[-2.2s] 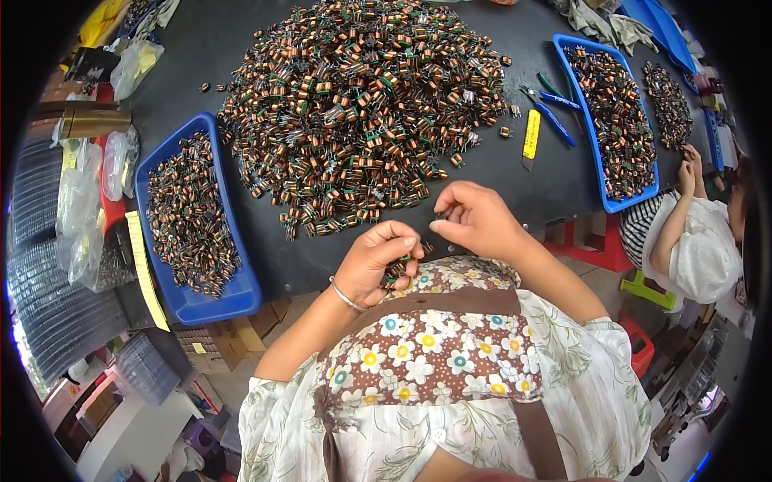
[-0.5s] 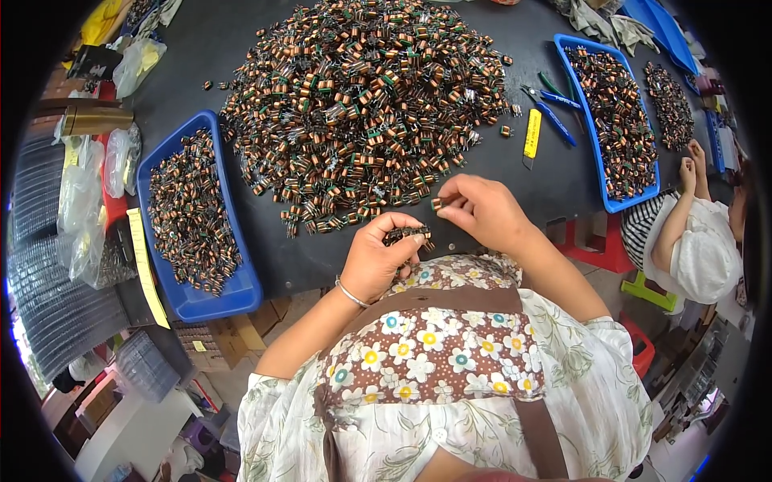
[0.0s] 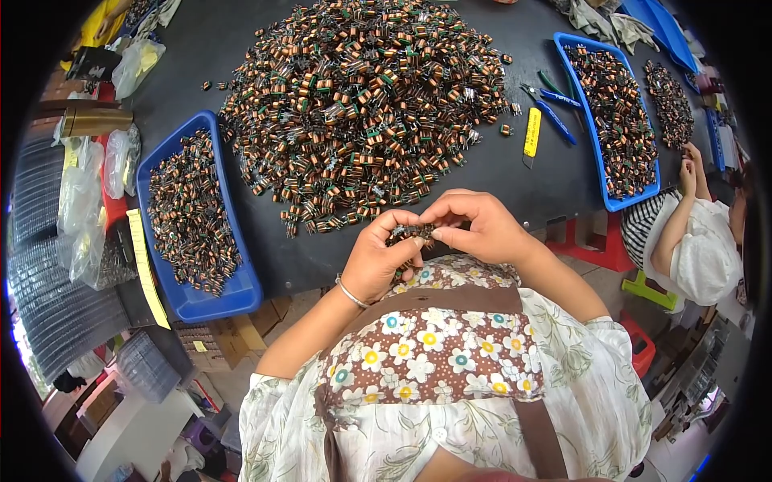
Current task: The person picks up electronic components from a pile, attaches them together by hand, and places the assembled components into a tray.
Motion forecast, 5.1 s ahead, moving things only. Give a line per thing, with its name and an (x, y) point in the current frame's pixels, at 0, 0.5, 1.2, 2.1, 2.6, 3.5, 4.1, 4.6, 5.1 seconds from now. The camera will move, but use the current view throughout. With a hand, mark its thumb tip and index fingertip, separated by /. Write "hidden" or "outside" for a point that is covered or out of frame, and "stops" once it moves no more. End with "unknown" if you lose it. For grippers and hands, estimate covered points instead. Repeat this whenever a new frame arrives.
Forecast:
bunch of copper coil inductors: (410, 235) (352, 241) hidden hidden hidden hidden hidden hidden hidden
bunch of copper coil inductors: hidden hidden hidden (455, 229) (402, 243) (466, 213) (425, 218) (470, 211) (432, 233)
left hand: (419, 238)/(416, 223) (360, 229)/(358, 213) (316, 211)/(318, 198) (454, 230)/(456, 222) (408, 250)/(406, 237) (458, 224)/(458, 211) (438, 221)/(436, 209) (485, 216)/(479, 199) (445, 236)/(444, 225)
right hand: (439, 233)/(425, 220) (465, 192)/(457, 181) (485, 181)/(480, 167) (494, 194)/(499, 180) (438, 240)/(421, 228) (478, 218)/(475, 202) (472, 169)/(473, 153) (511, 203)/(512, 195) (487, 196)/(486, 186)

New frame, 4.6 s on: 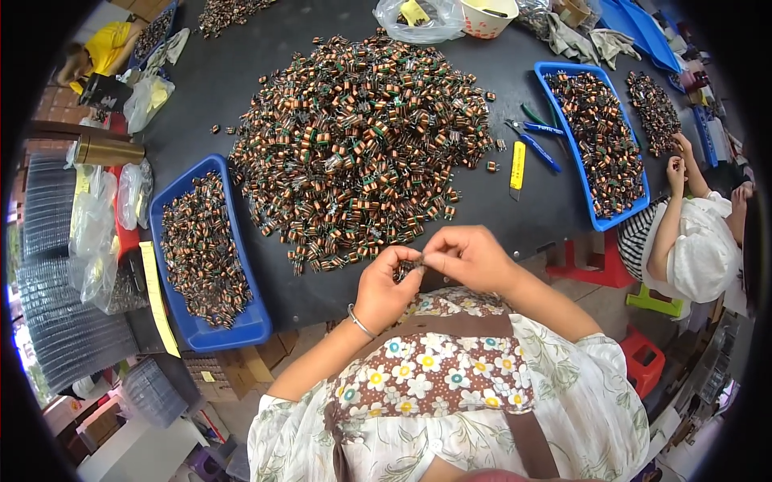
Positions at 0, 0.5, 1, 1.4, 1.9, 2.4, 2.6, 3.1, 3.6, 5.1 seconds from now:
bunch of copper coil inductors: (409, 268) (399, 277) (388, 277) (388, 278) (382, 277) (389, 275) (390, 276) (387, 285) (385, 281) (387, 272)
copper coil inductor: hidden hidden (418, 255) (400, 277) hidden hidden hidden hidden hidden hidden
copper coil inductor: hidden (404, 257) (404, 257) (404, 257) (396, 268) (395, 274) hidden hidden hidden hidden
left hand: (420, 269)/(417, 259) (407, 279)/(407, 272) (397, 278)/(396, 272) (398, 277)/(395, 271) (393, 276)/(390, 270) (400, 276)/(396, 271) (400, 279)/(396, 273) (389, 281)/(388, 276) (392, 281)/(396, 277) (398, 274)/(395, 267)
right hand: (430, 263)/(432, 257) (436, 250)/(435, 243) (415, 261)/(414, 250) (408, 271)/(408, 265) (409, 269)/(403, 255) (408, 276)/(402, 268) (409, 251)/(405, 243) (407, 254)/(404, 247) (407, 265)/(402, 256) (415, 252)/(416, 241)

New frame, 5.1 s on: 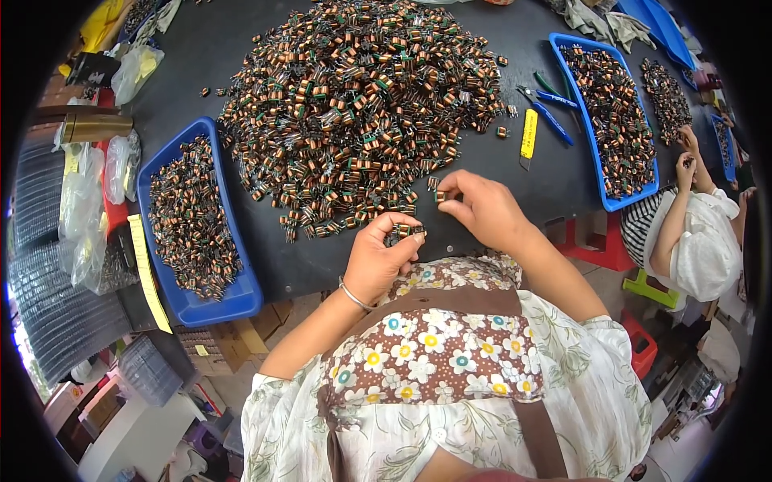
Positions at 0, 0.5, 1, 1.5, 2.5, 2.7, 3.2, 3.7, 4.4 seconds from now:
bunch of copper coil inductors: (405, 233) (423, 229) (492, 215) (565, 241) (365, 255) (377, 245) (359, 245) (389, 242) (400, 260)
copper coil inductor: (440, 196) (441, 227) hidden hidden hidden hidden hidden hidden hidden
copper coil inductor: (433, 183) (433, 183) (503, 174) (540, 192) hidden hidden hidden hidden hidden
left hand: (422, 235)/(416, 225) (436, 233)/(430, 223) (506, 222)/(501, 214) (562, 219)/(567, 233) (377, 254)/(378, 245) (389, 247)/(388, 235) (372, 246)/(368, 236) (406, 243)/(399, 234) (403, 254)/(410, 245)
right hand: (445, 206)/(447, 190) (453, 227)/(429, 213) (526, 188)/(523, 171) (570, 197)/(567, 189) (402, 224)/(396, 206) (400, 241)/(397, 227) (388, 209)/(387, 197) (422, 224)/(417, 218) (457, 198)/(450, 186)

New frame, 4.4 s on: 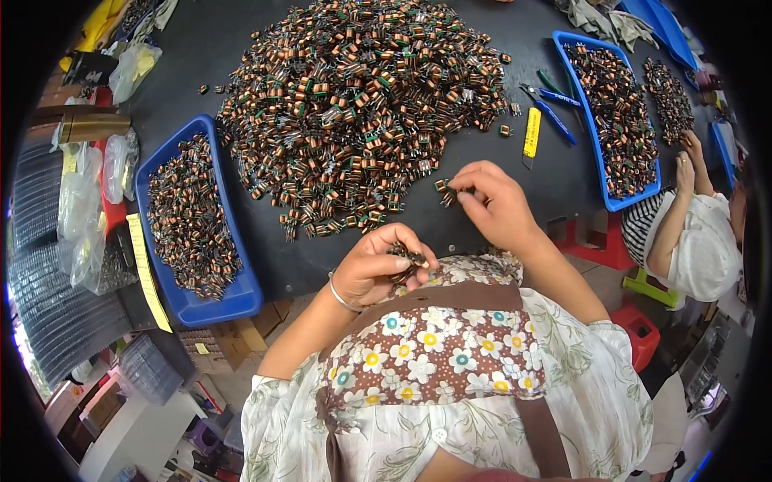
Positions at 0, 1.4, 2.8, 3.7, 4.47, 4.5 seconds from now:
bunch of copper coil inductors: (407, 261) (414, 240) (416, 246) (414, 245) stops
copper coil inductor: (449, 198) (429, 235) hidden hidden hidden hidden
left hand: (409, 255)/(417, 247) (426, 238)/(426, 231) (426, 247)/(426, 236) (428, 242)/(424, 240) (429, 239)/(422, 232) (430, 239)/(423, 231)
right hand: (464, 198)/(457, 185) (441, 233)/(443, 228) (463, 198)/(449, 186) (438, 223)/(437, 199) (447, 221)/(443, 208) (451, 214)/(449, 201)

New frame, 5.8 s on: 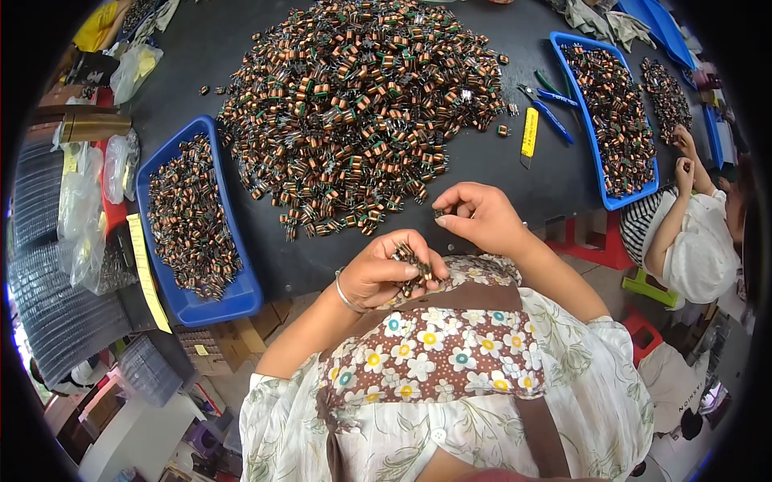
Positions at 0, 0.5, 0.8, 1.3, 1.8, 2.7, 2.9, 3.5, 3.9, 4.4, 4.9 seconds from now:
bunch of copper coil inductors: (411, 266) (405, 266) (404, 262) (158, 235) hidden hidden hidden hidden hidden hidden hidden
bunch of copper coil inductors: hidden hidden hidden hidden (419, 247) (415, 228) (421, 235) (411, 234) (397, 231) (403, 234) (423, 227)
left hand: (415, 266)/(422, 259) (413, 227)/(422, 243) (410, 227)/(425, 243) (135, 216)/(149, 207) (406, 241)/(423, 235) (417, 231)/(416, 223) (423, 238)/(423, 229) (415, 234)/(416, 218) (409, 232)/(409, 222) (415, 236)/(413, 230) (432, 228)/(436, 222)
right hand: (442, 222)/(439, 208) (436, 247)/(429, 232) (440, 197)/(441, 181) (438, 189)/(440, 175) (429, 246)/(424, 238) (443, 225)/(437, 212) (439, 244)/(429, 234) (449, 194)/(440, 183) (421, 231)/(420, 220) (446, 177)/(433, 169) (455, 219)/(450, 210)

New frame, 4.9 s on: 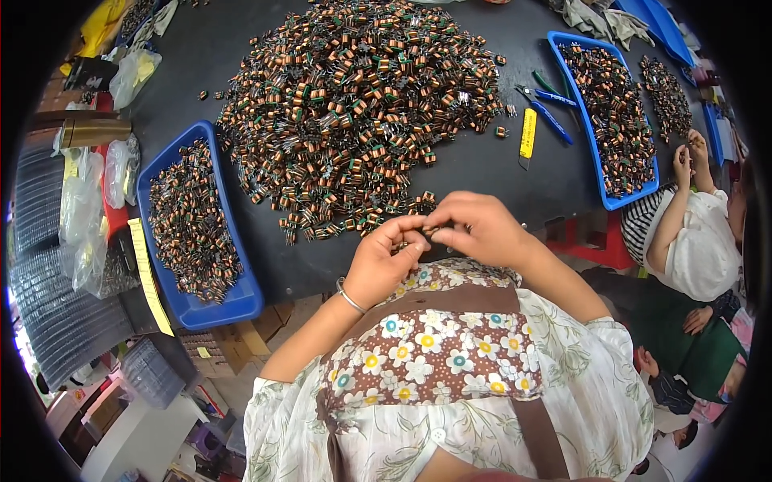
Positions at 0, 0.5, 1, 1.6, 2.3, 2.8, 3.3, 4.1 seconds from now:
bunch of copper coil inductors: (410, 239) (401, 244) (406, 240) (411, 246) (498, 226) (391, 247) (401, 245) (379, 253)
left hand: (419, 239)/(424, 232) (412, 247)/(411, 238) (414, 245)/(413, 234) (418, 248)/(416, 239) (507, 226)/(506, 222) (405, 249)/(402, 242) (416, 247)/(409, 241) (402, 258)/(394, 251)
right hand: (442, 230)/(436, 221) (436, 206)/(426, 193) (432, 224)/(432, 204) (437, 252)/(433, 235) (530, 190)/(524, 178) (416, 247)/(419, 233) (430, 213)/(423, 201) (406, 235)/(403, 216)

